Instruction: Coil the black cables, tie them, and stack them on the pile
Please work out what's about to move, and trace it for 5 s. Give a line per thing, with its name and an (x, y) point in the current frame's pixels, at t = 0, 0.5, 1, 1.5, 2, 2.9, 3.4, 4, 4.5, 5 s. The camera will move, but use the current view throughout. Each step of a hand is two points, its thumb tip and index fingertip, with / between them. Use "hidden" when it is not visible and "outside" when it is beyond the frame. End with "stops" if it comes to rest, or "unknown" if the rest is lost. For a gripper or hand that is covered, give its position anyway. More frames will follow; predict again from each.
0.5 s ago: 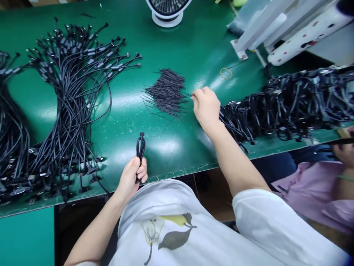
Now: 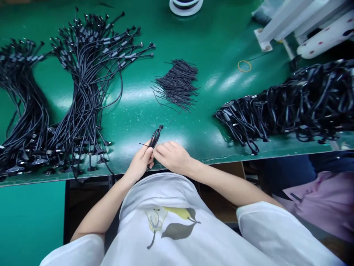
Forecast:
black cable: (153, 143) (154, 159) (151, 143) (158, 139) (150, 142) hidden hidden hidden hidden hidden
black cable: hidden hidden hidden hidden hidden hidden (60, 97) outside (125, 137) (112, 126)
left hand: (153, 146)/(157, 145) (158, 164)/(152, 164) (152, 146)/(155, 147) (161, 157)/(164, 164) (154, 148)/(155, 136) (85, 143)/(87, 132) (54, 141)/(59, 139) outside (97, 153)/(111, 160) (86, 136)/(99, 134)
right hand: (156, 153)/(156, 153) (153, 164)/(158, 161) (155, 137)/(156, 144) (160, 137)/(163, 143) (153, 145)/(155, 147) unknown

